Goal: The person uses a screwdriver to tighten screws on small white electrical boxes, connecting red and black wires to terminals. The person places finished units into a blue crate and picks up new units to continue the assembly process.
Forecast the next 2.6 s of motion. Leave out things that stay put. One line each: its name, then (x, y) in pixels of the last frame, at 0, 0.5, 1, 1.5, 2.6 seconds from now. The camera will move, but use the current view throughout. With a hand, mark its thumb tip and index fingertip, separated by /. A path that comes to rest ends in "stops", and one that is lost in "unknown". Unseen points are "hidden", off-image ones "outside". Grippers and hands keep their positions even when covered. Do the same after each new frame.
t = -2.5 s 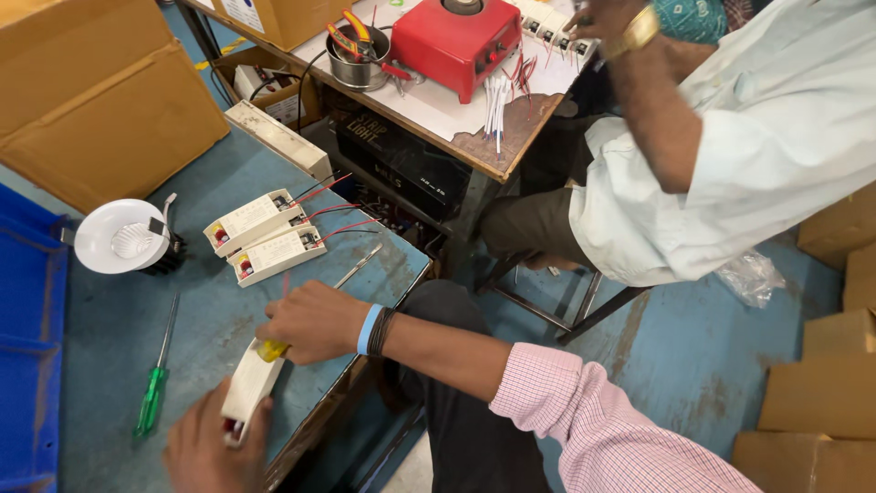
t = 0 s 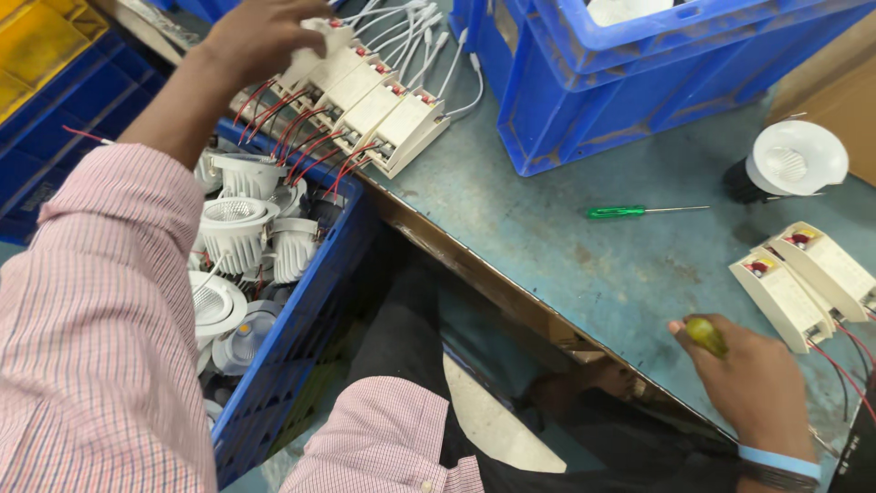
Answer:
yellow-handled screwdriver: (706, 336) (708, 369) (668, 351) (674, 334) (673, 344)
green-handled screwdriver: (645, 211) (645, 211) (645, 211) (632, 219) (602, 223)
right hand: (673, 330)/(690, 322) (647, 333)/(655, 324) (593, 323)/(624, 327) (611, 322)/(634, 306) outside

